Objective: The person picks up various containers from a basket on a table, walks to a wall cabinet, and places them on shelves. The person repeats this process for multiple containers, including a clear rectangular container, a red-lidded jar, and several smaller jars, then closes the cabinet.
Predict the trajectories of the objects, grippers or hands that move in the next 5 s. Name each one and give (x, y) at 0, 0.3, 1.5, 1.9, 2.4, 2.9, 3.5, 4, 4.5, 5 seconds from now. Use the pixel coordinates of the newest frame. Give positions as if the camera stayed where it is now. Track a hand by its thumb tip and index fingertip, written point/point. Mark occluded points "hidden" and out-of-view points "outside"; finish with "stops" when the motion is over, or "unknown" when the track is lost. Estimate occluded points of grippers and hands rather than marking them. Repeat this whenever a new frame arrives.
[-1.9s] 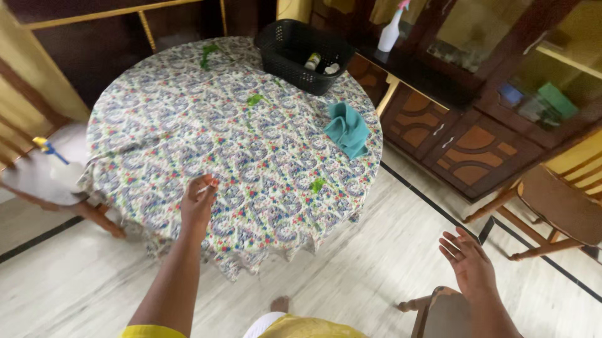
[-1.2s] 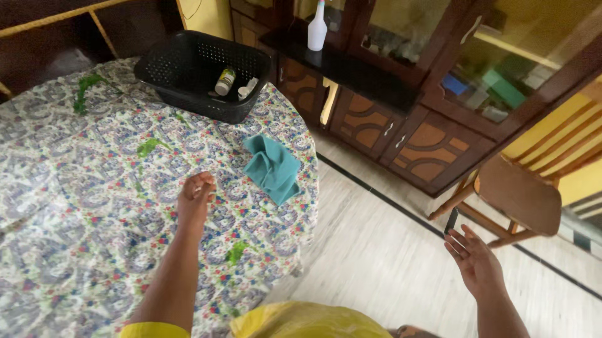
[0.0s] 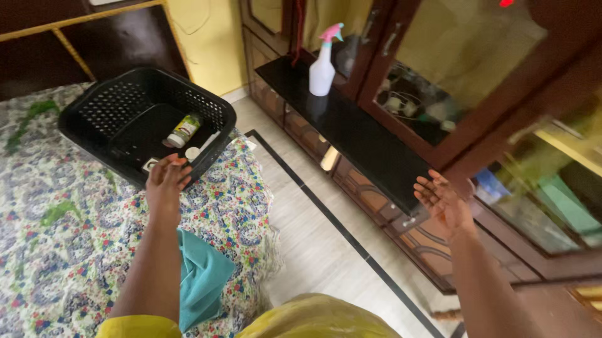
white pill bottle: (210, 141) (210, 141) (210, 141) (210, 141) (221, 137) (203, 92) (156, 149) outside outside outside
left hand: (175, 163)/(175, 158) (179, 165)/(174, 160) (111, 215)/(104, 216) (104, 249)/(94, 251) (156, 273)/(146, 279) (178, 274)/(167, 284) outside outside outside outside
right hand: (439, 179)/(432, 172) (398, 130)/(390, 125) (292, 99)/(285, 98) (228, 89)/(221, 90) (232, 136)/(212, 130) (210, 94)/(180, 83) (158, 152)/(107, 129) outside outside outside

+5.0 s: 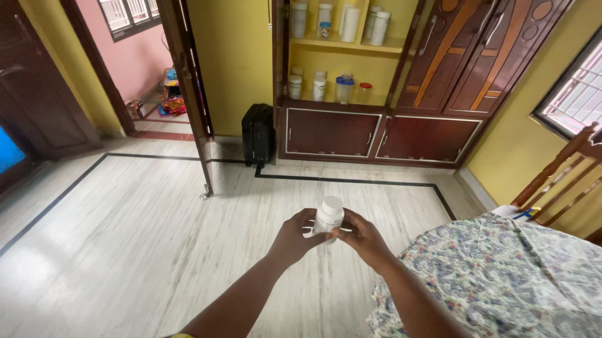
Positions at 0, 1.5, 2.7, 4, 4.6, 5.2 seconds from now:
white pill bottle: (328, 218) (322, 59) (326, 6) stops
left hand: (330, 234)/(320, 213) (320, 70)/(320, 63) (324, 13)/(323, 7) stops
right hand: (335, 228)/(333, 209) (327, 69)/(330, 64) (329, 14)/(330, 9) (326, 13)/(326, 10) stops

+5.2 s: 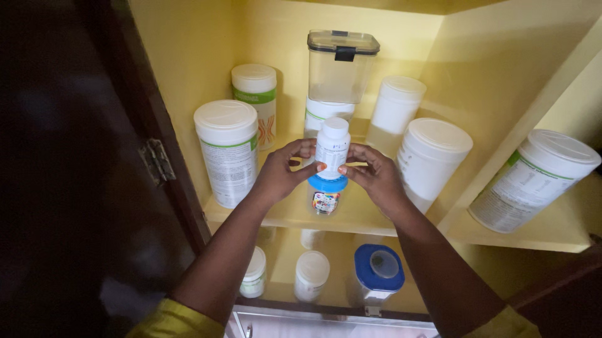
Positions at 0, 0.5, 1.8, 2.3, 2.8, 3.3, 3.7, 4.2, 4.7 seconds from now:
left hand: (323, 168)/(318, 144) (322, 163)/(310, 128) outside outside unknown
right hand: (342, 170)/(342, 152) (351, 171)/(363, 136) outside unknown

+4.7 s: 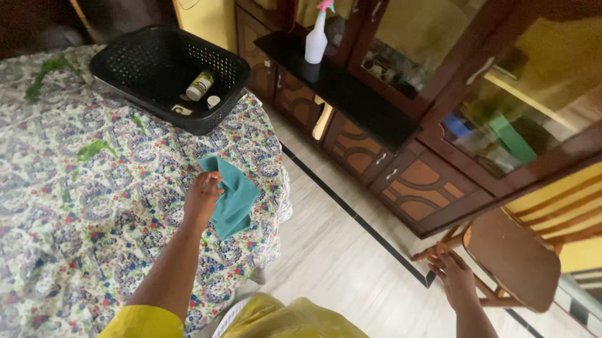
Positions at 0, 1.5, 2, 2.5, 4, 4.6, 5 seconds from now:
square clear jar with black lid: (182, 110) (182, 110) (193, 108) (173, 101) hidden hidden hidden
left hand: (214, 176)/(217, 175) (161, 211)/(159, 214) (228, 251)/(222, 258) (210, 186)/(200, 189) unknown
right hand: (444, 253)/(440, 246) (213, 84)/(203, 78) (208, 113)/(175, 98) (182, 68)/(175, 95) unknown

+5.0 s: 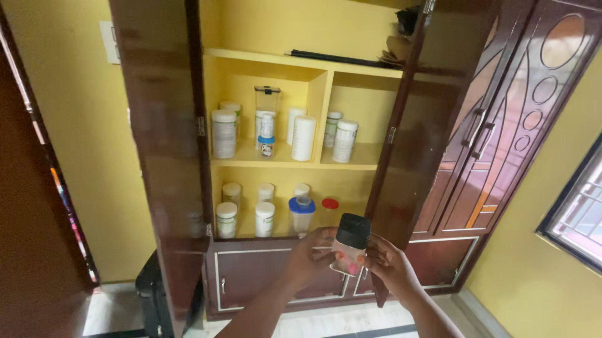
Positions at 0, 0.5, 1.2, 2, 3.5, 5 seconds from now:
square clear jar with black lid: (349, 244) (341, 180) (360, 126) (355, 117) stops
left hand: (339, 256)/(334, 231) (331, 185)/(329, 172) (300, 176)/(297, 161) (296, 175)/(296, 163) (298, 183)/(293, 169) unknown
right hand: (361, 260)/(362, 236) (348, 192)/(354, 177) (356, 132)/(371, 128) (349, 119)/(364, 116) (387, 230)/(386, 226) unknown

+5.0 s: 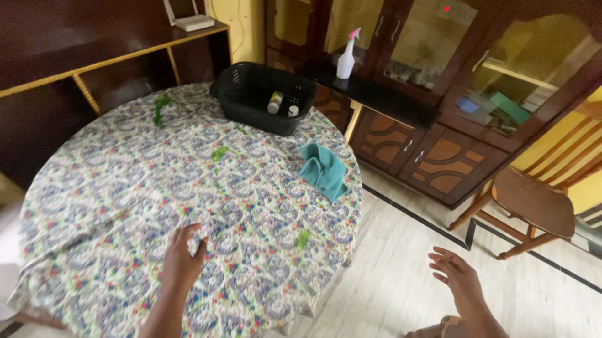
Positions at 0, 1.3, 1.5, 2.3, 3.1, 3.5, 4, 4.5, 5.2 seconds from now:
small white-capped jar: (293, 111) (293, 111) (293, 111) (286, 110) (309, 103) (395, 176) outside outside hidden
left hand: (208, 239)/(198, 223) (311, 119)/(303, 114) (302, 115)/(294, 111) (320, 167)/(311, 171) (381, 179)/(374, 189) (406, 174)/(404, 186) (497, 320)/outside outside unknown
right hand: (439, 259)/(435, 250) (426, 123)/(421, 124) (403, 113)/(399, 114) (286, 108)/(277, 104) (309, 102)/(296, 99) (398, 169)/(389, 172) (474, 316)/outside outside unknown

